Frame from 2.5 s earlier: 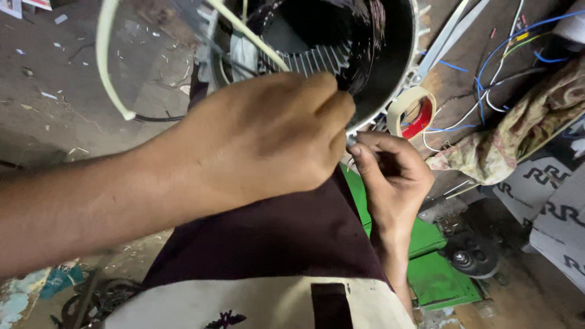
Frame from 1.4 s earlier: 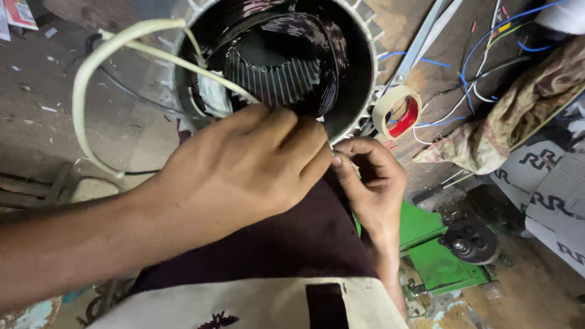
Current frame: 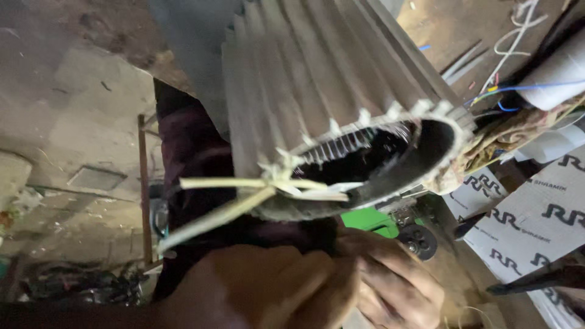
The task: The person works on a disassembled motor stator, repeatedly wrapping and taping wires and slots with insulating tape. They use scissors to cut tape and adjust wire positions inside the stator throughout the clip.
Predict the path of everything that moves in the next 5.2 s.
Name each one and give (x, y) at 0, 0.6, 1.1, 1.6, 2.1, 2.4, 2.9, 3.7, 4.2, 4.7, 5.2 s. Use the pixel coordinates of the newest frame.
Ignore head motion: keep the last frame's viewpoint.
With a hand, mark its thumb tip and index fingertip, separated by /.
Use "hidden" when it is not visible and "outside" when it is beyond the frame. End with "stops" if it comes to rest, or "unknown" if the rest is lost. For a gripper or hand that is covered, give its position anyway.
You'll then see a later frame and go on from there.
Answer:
black lead wire with cream sleeve: (215, 219) (215, 219) (215, 219) (215, 219) (215, 219) (215, 219) (215, 219) (215, 219) (215, 219) (278, 187) (332, 160)
left hand: (332, 294)/(341, 265) (288, 268)/(301, 248) (290, 272)/(295, 249) (313, 205)/(310, 193) (314, 205)/(323, 192) (314, 216)/(338, 196) (311, 230)/(333, 206) (320, 222)/(348, 197) (317, 235)/(357, 197) (314, 275)/(374, 228) (308, 230)/(323, 218)
right hand: (335, 278)/(350, 253) (300, 243)/(310, 236) (287, 239)/(304, 239) (305, 190)/(317, 186) (311, 193)/(323, 190) (325, 192)/(334, 189) (321, 197)/(334, 192) (315, 204)/(327, 194) (330, 197)/(336, 190) (349, 202)/(360, 202) (350, 193)/(356, 182)

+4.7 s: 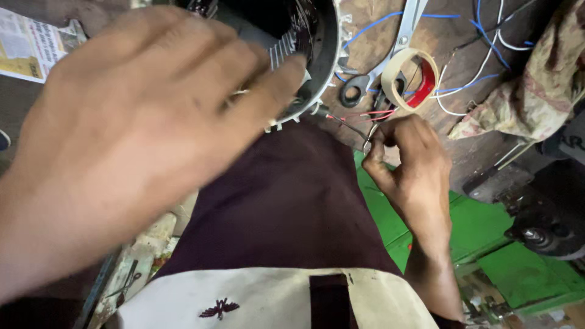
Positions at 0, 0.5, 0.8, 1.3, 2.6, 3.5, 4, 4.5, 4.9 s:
black lead wire with cream sleeve: (190, 84) (285, 57) (286, 54) (291, 61) (324, 48) (289, 41) (262, 52) (226, 60) (228, 67)
left hand: (226, 123)/(273, 59) (250, 112)/(262, 98) (263, 99)/(262, 88) (273, 101)/(278, 86) (227, 102)/(248, 81) (251, 118)/(269, 93) (273, 106)/(265, 97) (276, 100)/(269, 89) (273, 108)/(268, 91)
right hand: (373, 144)/(381, 138) (369, 133)/(372, 118) (338, 123)/(342, 103) (358, 133)/(361, 124) (343, 113)/(352, 95) (347, 93)/(348, 82) (342, 122)/(347, 107) (370, 127)/(368, 109) (393, 144)/(393, 113)

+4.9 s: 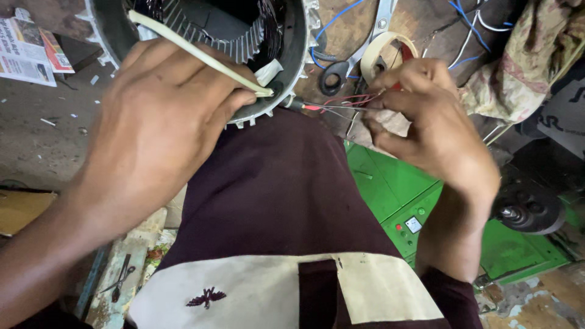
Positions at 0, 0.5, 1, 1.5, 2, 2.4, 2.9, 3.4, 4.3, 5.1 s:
black lead wire with cream sleeve: (201, 55) (210, 50) (217, 37) (221, 33) (265, 30) (259, 15) (260, 20) (266, 27) hidden hidden
left hand: (244, 99)/(237, 82) (254, 97)/(247, 82) (193, 88)/(207, 63) (168, 104)/(183, 62) (187, 110)/(198, 87) (182, 101)/(194, 75) (193, 80)/(189, 70) (189, 96)/(201, 77) (238, 92)/(246, 79) (247, 87)/(262, 65)
right hand: (371, 130)/(370, 100) (325, 118)/(325, 102) (339, 110)/(346, 105) (335, 119)/(336, 106) (255, 102)/(232, 79) (241, 97)/(229, 79) (254, 112)/(223, 83) (356, 93)/(342, 79) (324, 100)/(322, 87) (337, 114)/(337, 102)

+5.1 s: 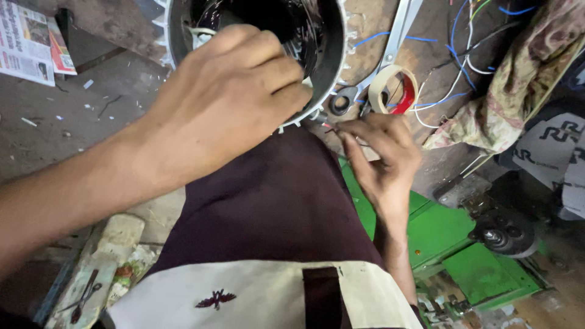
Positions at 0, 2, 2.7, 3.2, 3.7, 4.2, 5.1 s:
finned motor stator: (265, 27) (265, 27) (265, 27) (265, 27) (265, 27) (260, 41) (260, 21)
right hand: (347, 136)/(349, 125) (290, 107)/(255, 93) (273, 114)/(261, 97) (276, 120)/(261, 95) (283, 119)/(272, 97) (298, 122)/(283, 92) (322, 136)/(293, 110)

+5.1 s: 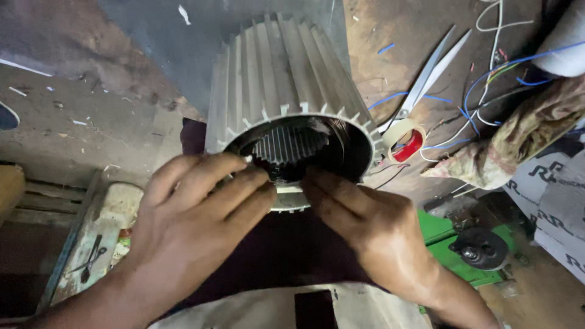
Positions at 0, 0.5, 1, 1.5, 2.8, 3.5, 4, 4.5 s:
finned motor stator: (288, 123) (293, 144) (309, 150) (288, 174) (302, 159) stops
left hand: (249, 213)/(260, 193) (268, 206)/(274, 188) (257, 186)/(254, 179) (370, 190)/(420, 96) (244, 186)/(245, 130) (237, 203)/(271, 183) outside (393, 239)/(422, 224)
right hand: (335, 214)/(311, 191) (323, 201)/(311, 185) (313, 180)/(311, 177) (332, 222)/(334, 131) (382, 156)/(380, 118) (280, 208)/(290, 191) (454, 122)/(469, 106) (501, 1)/outside

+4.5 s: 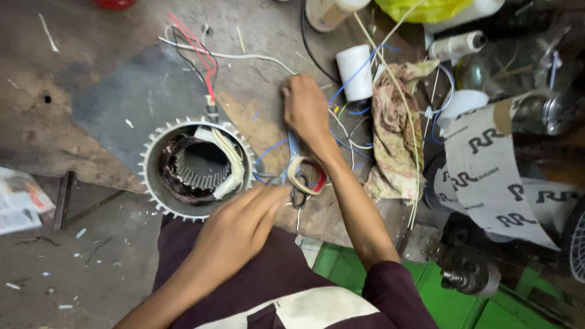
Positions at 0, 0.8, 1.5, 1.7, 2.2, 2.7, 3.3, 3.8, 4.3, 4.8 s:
tape roll with red core: (307, 175) (307, 175) (307, 175) (307, 175) (308, 179) (319, 173) (358, 162) stops
large black-handled scissors: (294, 154) (294, 154) (294, 154) (294, 154) (294, 154) (294, 154) (292, 161) (317, 282) (310, 268) (305, 236)
short white wire with copper end: hidden (316, 124) (326, 247) (318, 252) (280, 201) (281, 263) (305, 242) (313, 200) (312, 198) (315, 205)
left hand: (276, 206)/(286, 184) (303, 210)/(297, 170) (312, 236)/(319, 218) (318, 262)/(329, 242) (287, 247)/(292, 238) (286, 292)/(293, 283) (300, 246)/(301, 236) (311, 204)/(308, 199) (308, 202)/(311, 193) (307, 210)/(311, 199)
right hand: (275, 74)/(280, 66) (319, 125)/(317, 122) (333, 252)/(328, 239) (324, 254)/(324, 243) (294, 200)/(311, 184) (312, 186)/(313, 171) (275, 193)/(299, 161) outside/(296, 293) (329, 321)/(280, 284) (303, 302)/(285, 242)

